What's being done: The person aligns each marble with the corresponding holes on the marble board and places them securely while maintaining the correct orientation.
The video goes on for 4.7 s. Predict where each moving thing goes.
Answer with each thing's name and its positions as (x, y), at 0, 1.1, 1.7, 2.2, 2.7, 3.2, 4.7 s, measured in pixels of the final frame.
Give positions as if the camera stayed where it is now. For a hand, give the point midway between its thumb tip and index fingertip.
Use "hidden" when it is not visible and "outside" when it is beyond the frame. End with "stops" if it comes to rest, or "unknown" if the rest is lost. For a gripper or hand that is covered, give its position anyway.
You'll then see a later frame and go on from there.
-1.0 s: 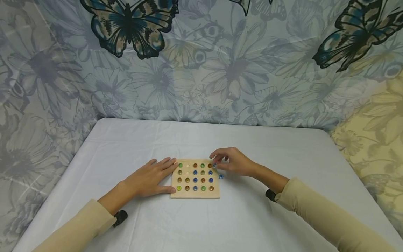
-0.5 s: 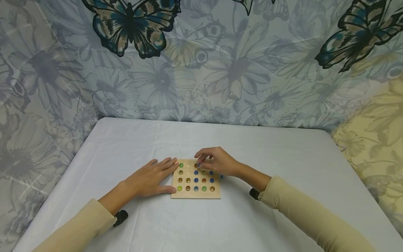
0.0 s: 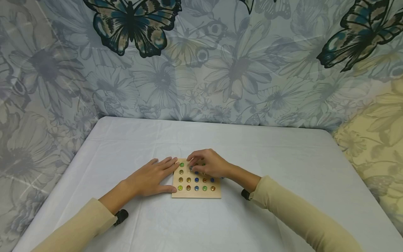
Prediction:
light blue glass marble: (223, 177) (223, 177) (223, 177) (223, 177) (223, 177) (222, 176) (195, 164)
right hand: (194, 166) (200, 165) (216, 173) (224, 174) (226, 176) (225, 176) (199, 162)

